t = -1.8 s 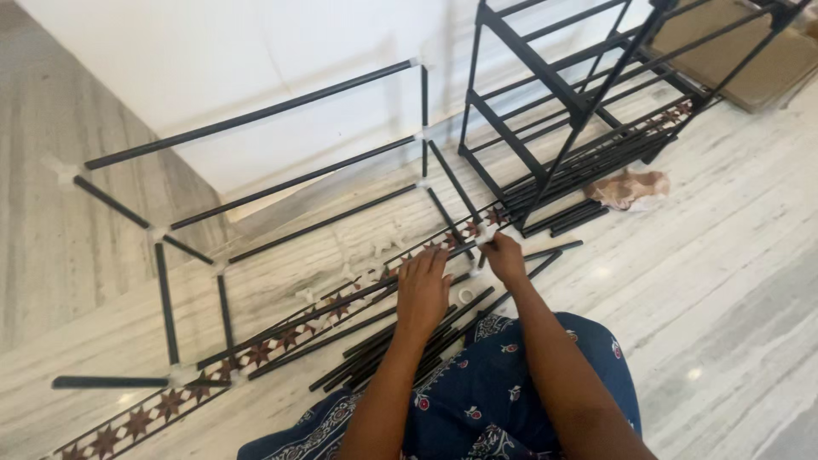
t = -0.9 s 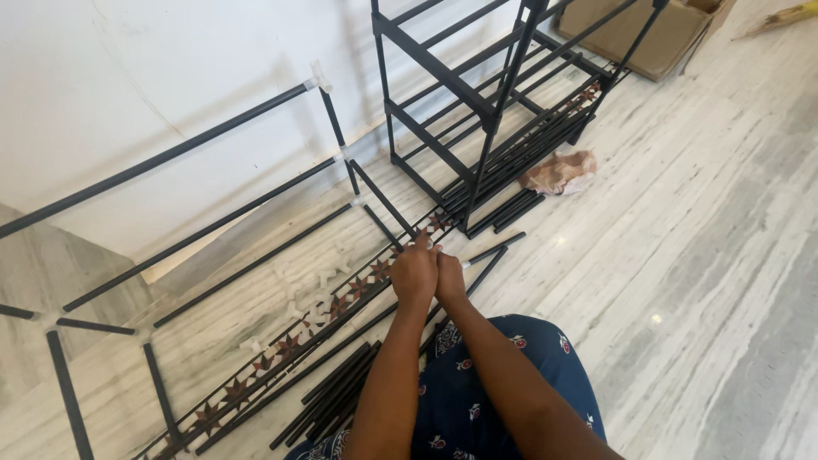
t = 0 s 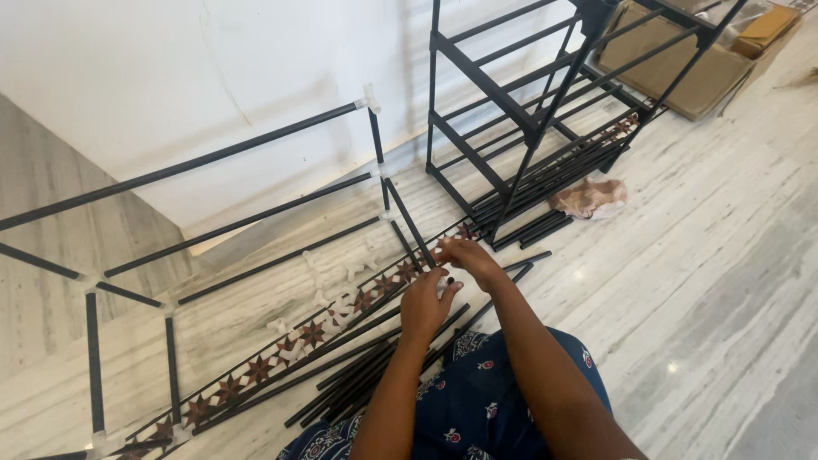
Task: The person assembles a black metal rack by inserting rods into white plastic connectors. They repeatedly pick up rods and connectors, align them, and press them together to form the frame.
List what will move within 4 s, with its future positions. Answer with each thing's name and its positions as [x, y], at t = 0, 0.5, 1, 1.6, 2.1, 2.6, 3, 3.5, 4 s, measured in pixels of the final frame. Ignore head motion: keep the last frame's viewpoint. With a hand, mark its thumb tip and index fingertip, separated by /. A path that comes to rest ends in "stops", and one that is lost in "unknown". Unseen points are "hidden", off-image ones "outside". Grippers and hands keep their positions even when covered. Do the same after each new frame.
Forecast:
long black rod: [291, 367] [329, 356] [262, 304] [203, 389] [323, 367] [366, 380] [342, 387] [353, 389] hidden
white plastic connector: [444, 280] hidden hidden hidden [479, 275] [471, 274] [525, 253] [379, 300] hidden
left hand: [459, 284]/[445, 274] [480, 317]/[474, 302] [465, 343]/[462, 336] [432, 336]/[433, 314] [391, 350]/[375, 347] [409, 360]/[398, 379] [397, 366]/[383, 375] [404, 375]/[394, 366] [116, 388]/[102, 400]
right hand: [445, 242]/[439, 246] [435, 228]/[436, 229] [445, 317]/[434, 320] [434, 292]/[426, 303] [472, 269]/[475, 280] [463, 278]/[469, 276] [527, 234]/[528, 237] [381, 301]/[387, 279] [390, 331]/[387, 327]

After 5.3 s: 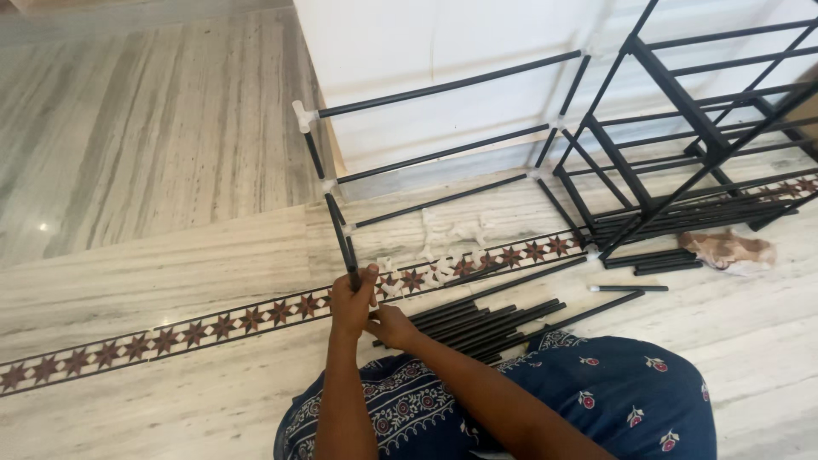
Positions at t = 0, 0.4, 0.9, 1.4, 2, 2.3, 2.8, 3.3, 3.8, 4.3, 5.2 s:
short black rod: [354, 280] [338, 281] [368, 292] [371, 291] [367, 289] [361, 293] [351, 279] [341, 265] [345, 267] [329, 270] [338, 255]
white plastic connector: hidden hidden hidden hidden hidden hidden hidden [354, 276] [355, 280] [377, 293] hidden
left hand: [374, 265]/[375, 291] [353, 273]/[346, 285] [370, 315]/[362, 308] [369, 312]/[360, 305] [369, 308]/[362, 300] [377, 320]/[367, 301] [379, 299]/[367, 298] [374, 280]/[365, 276] [374, 279]/[335, 257] [346, 266]/[352, 279] [362, 254]/[369, 274]
right hand: [361, 325]/[367, 324] [361, 320]/[369, 324] [365, 318]/[378, 333] [365, 321]/[378, 334] [363, 317]/[375, 329] [363, 319]/[376, 335] [365, 315]/[369, 321] [363, 315]/[368, 313] [387, 306]/[376, 281] [369, 275]/[365, 278] [398, 311]/[399, 305]

